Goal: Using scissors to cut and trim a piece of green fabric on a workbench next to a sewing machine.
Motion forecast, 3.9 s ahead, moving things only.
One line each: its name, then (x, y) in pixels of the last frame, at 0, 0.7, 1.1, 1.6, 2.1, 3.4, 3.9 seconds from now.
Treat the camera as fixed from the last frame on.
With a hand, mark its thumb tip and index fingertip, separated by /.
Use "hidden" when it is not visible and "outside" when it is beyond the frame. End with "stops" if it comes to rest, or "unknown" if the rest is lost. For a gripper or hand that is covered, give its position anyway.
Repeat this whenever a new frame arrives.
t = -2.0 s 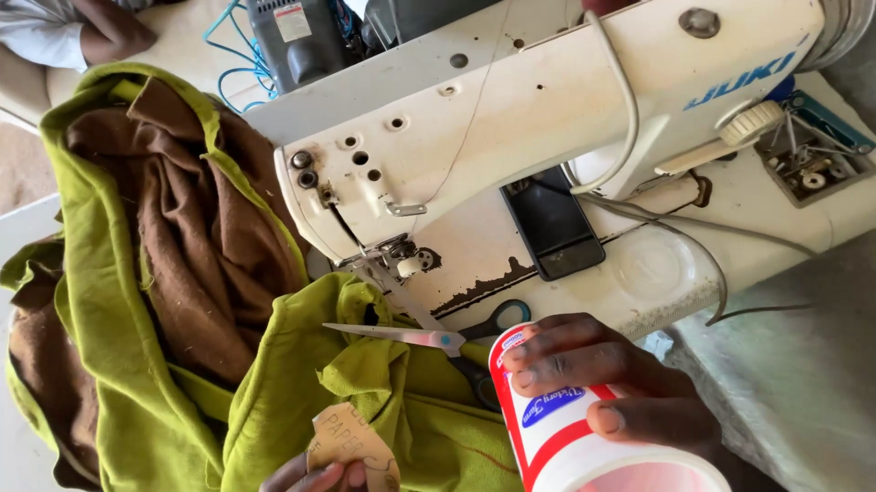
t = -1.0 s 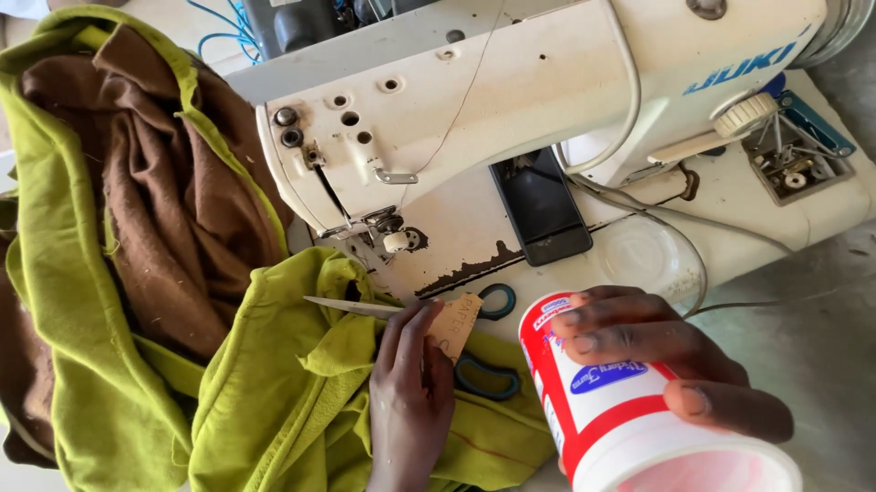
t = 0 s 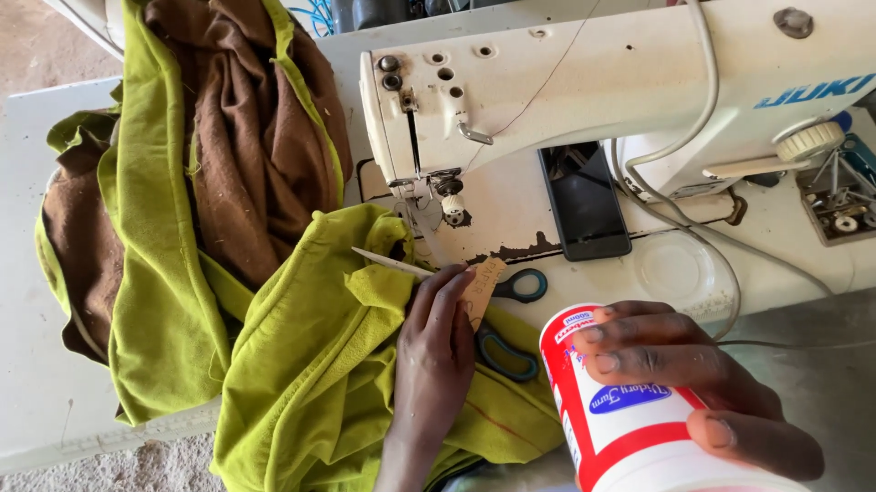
red and white yogurt cup: (637, 417) (626, 419) (634, 415) (630, 418) (628, 415) (642, 393) (721, 355)
right hand: (720, 461)/(696, 423) (687, 451)/(670, 425) (676, 434)/(665, 413) (667, 434)/(658, 411) (653, 412)/(638, 388) (657, 410)/(655, 351) (775, 336)/(753, 285)

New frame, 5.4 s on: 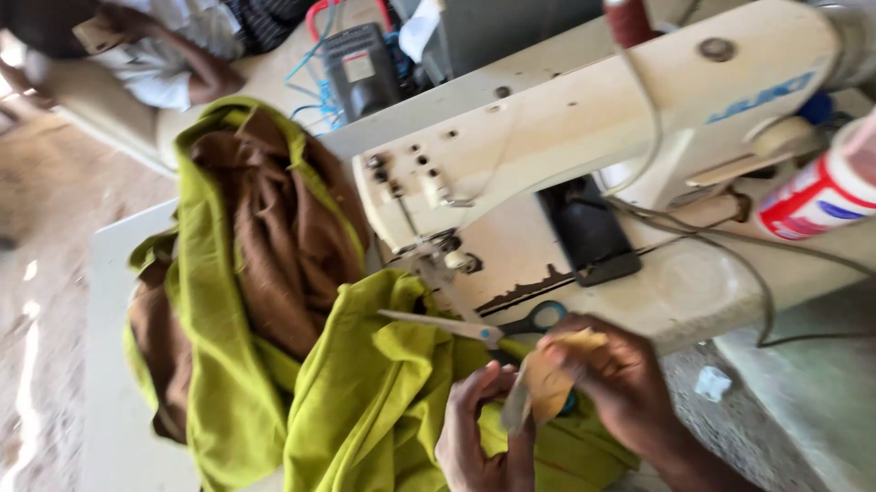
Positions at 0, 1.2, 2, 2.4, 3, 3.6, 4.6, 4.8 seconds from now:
piece of sandpaper: (547, 379) (543, 378) (527, 366) (507, 372) (499, 352) (493, 349) (522, 324) (536, 317)
scissors with grey and blue handles: (486, 333) (505, 411) (508, 443) (483, 467) (477, 476) (459, 489) (423, 454) outside
left hand: (523, 393)/(498, 369) (520, 417)/(470, 414) (524, 447)/(517, 420) (499, 466)/(495, 451) (493, 479)/(482, 447) outside/(467, 461) (447, 480)/(429, 471) outside/(458, 474)
right hand: (551, 355)/(545, 346) (549, 389)/(539, 367) (520, 371)/(527, 375) (499, 383)/(522, 392) (495, 369)/(526, 387) (484, 367)/(494, 384) (534, 352)/(511, 347) (540, 364)/(508, 332)

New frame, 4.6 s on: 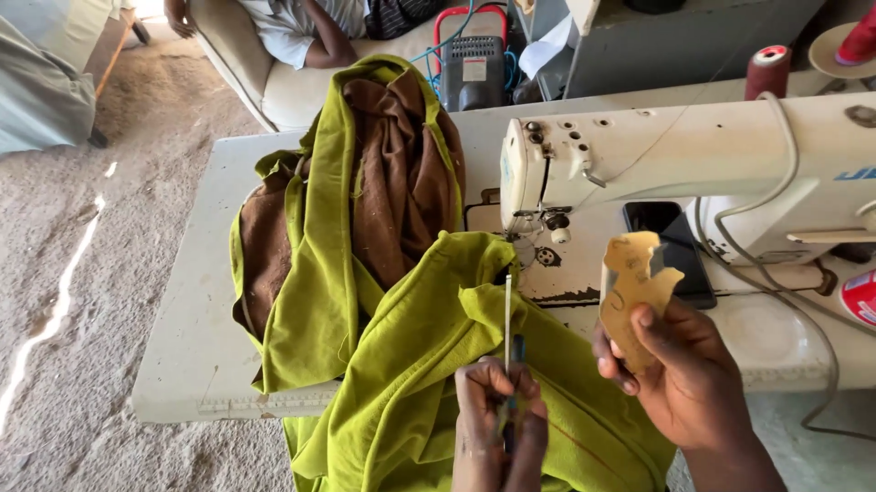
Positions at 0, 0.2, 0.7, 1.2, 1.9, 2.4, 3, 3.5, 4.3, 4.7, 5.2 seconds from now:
piece of sandpaper: (634, 294) (666, 278) (679, 315) (588, 376) (604, 322) (591, 351) (614, 318) (604, 381) (602, 378) (611, 371) (639, 348)
scissors with grey and blue handles: (509, 383) (538, 408) (514, 402) (540, 430) (550, 443) (545, 428) (551, 389) (559, 413) (556, 424) (565, 424) (563, 429)
left hand: (532, 406)/(512, 398) (552, 438)/(554, 396) (518, 391)/(524, 377) (556, 391)/(559, 379) (577, 400)/(569, 389) (576, 391)/(564, 365) (563, 386)/(489, 361) (584, 400)/(571, 400) (565, 403)/(566, 408) (576, 404)/(574, 413) (575, 410)/(570, 417)
right hand: (641, 318)/(614, 314) (659, 319)/(632, 288) (666, 306)/(639, 329) (572, 359)/(582, 366) (595, 331)/(612, 343) (592, 347)/(592, 352) (618, 329)/(625, 323) (589, 385)/(606, 379) (577, 392)/(603, 379) (588, 371)/(629, 371) (610, 355)/(648, 349)

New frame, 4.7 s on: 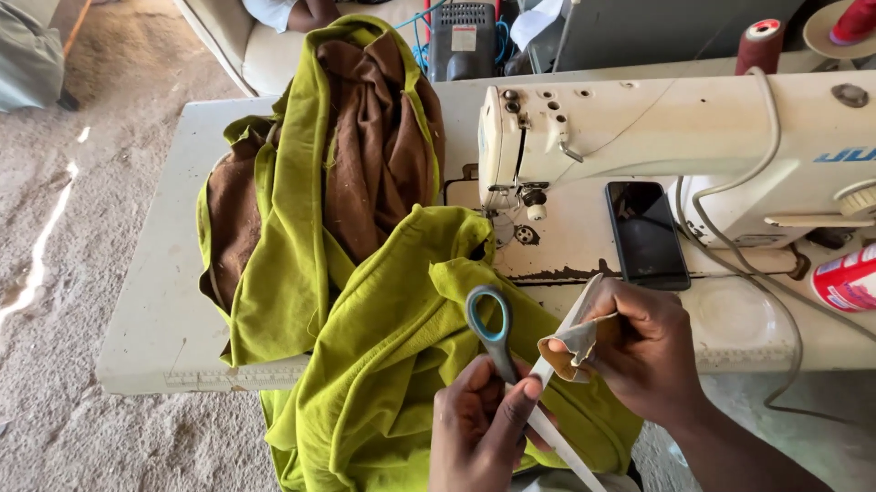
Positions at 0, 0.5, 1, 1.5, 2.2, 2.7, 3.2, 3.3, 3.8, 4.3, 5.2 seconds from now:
piece of sandpaper: (575, 347) (604, 324) (615, 307) (616, 319) (639, 293) (635, 282) (611, 327) (633, 296) (656, 301) (588, 394) (613, 366)
scissors with grey and blue handles: (526, 398) (523, 403) (513, 404) (523, 407) (517, 405) (515, 402) (526, 404) (517, 404) (509, 408) (526, 410) (530, 409)
left hand: (537, 379)/(536, 387) (536, 384)/(532, 391) (529, 388)/(526, 395) (535, 394)/(532, 399) (531, 390)/(530, 393) (530, 387)/(530, 389) (536, 387)/(536, 391) (526, 386)/(526, 390) (520, 390)/(521, 394) (535, 394)/(535, 394) (546, 394)/(542, 399)
right hand: (552, 346)/(593, 347) (574, 330)/(613, 326) (583, 317)/(618, 310) (591, 314)/(624, 314) (599, 300)/(639, 291) (600, 286)/(641, 283) (578, 325)/(628, 306) (594, 296)/(647, 288) (623, 290)/(661, 293) (568, 382)/(607, 345) (606, 388)/(603, 334)

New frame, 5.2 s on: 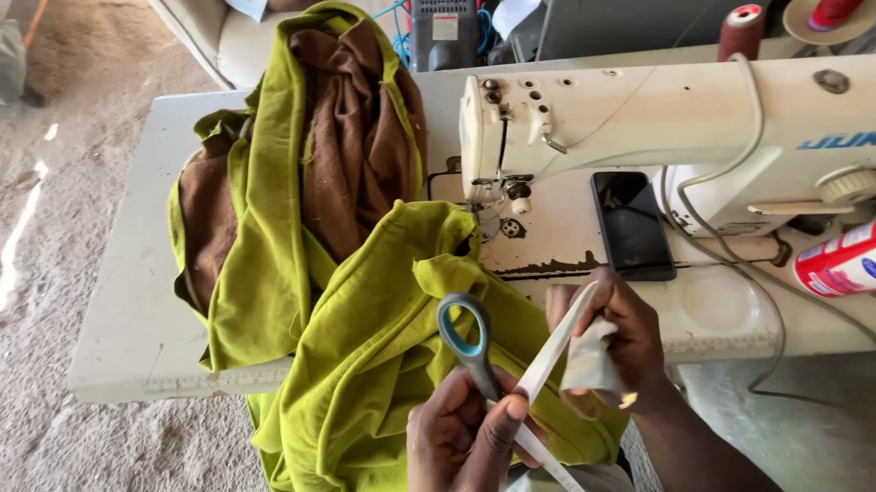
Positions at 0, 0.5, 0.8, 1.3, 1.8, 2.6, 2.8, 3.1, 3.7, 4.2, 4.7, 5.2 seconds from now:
piece of sandpaper: (593, 366) (572, 382) (577, 365) (614, 325) (592, 365) (601, 345) (595, 375) (596, 372) (632, 343) (664, 287) (638, 284) (627, 308)
right hand: (586, 391)/(582, 333) (556, 389)/(583, 347) (557, 372)/(587, 329) (572, 337)/(609, 310) (560, 368)/(598, 339) (576, 361)/(609, 325) (570, 373)/(611, 336) (572, 373)/(617, 332) (595, 348)/(643, 304) (619, 295)/(660, 270) (601, 296)/(645, 276) (597, 317)/(636, 283)

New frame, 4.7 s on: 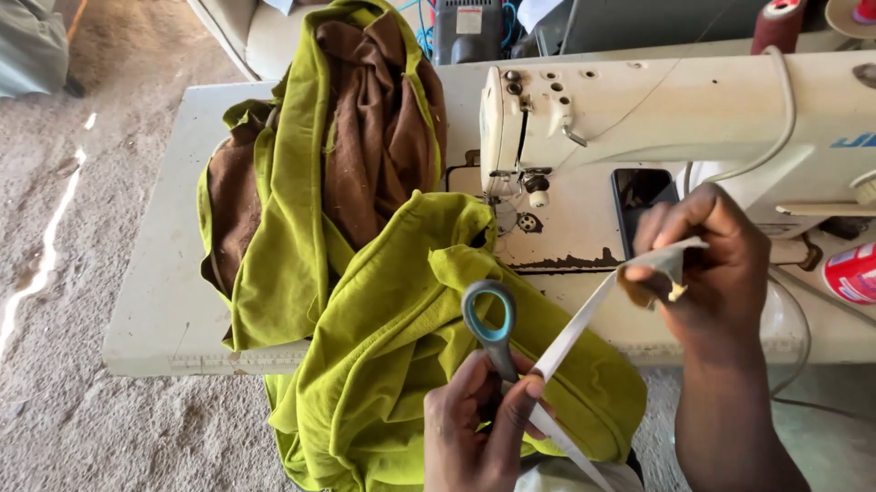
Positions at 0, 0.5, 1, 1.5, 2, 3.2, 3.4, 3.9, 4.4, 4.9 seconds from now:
piece of sandpaper: (657, 272) (644, 296) (658, 318) (681, 297) (656, 264) (648, 258) (632, 266) (629, 295) (634, 302) (612, 287)
scissors with grey and blue handles: (526, 394) (532, 395) (527, 392) (529, 398) (524, 392) (515, 388) (520, 387) (524, 390) (517, 381) (520, 373)
left hand: (542, 379)/(538, 382) (546, 378)/(542, 383) (543, 377)/(540, 383) (546, 379)/(542, 386) (544, 377)/(541, 382) (530, 369)/(528, 373) (536, 369)/(534, 375) (539, 372)/(535, 374) (533, 364)/(530, 370) (537, 358)/(536, 364)
right hand: (618, 284)/(665, 264) (614, 304)/(655, 271) (619, 310)/(666, 274) (629, 302)/(677, 262) (617, 281)/(669, 251) (605, 260)/(653, 243) (590, 271)/(641, 249) (596, 286)/(648, 257) (592, 293)/(647, 265) (580, 292)/(631, 272)

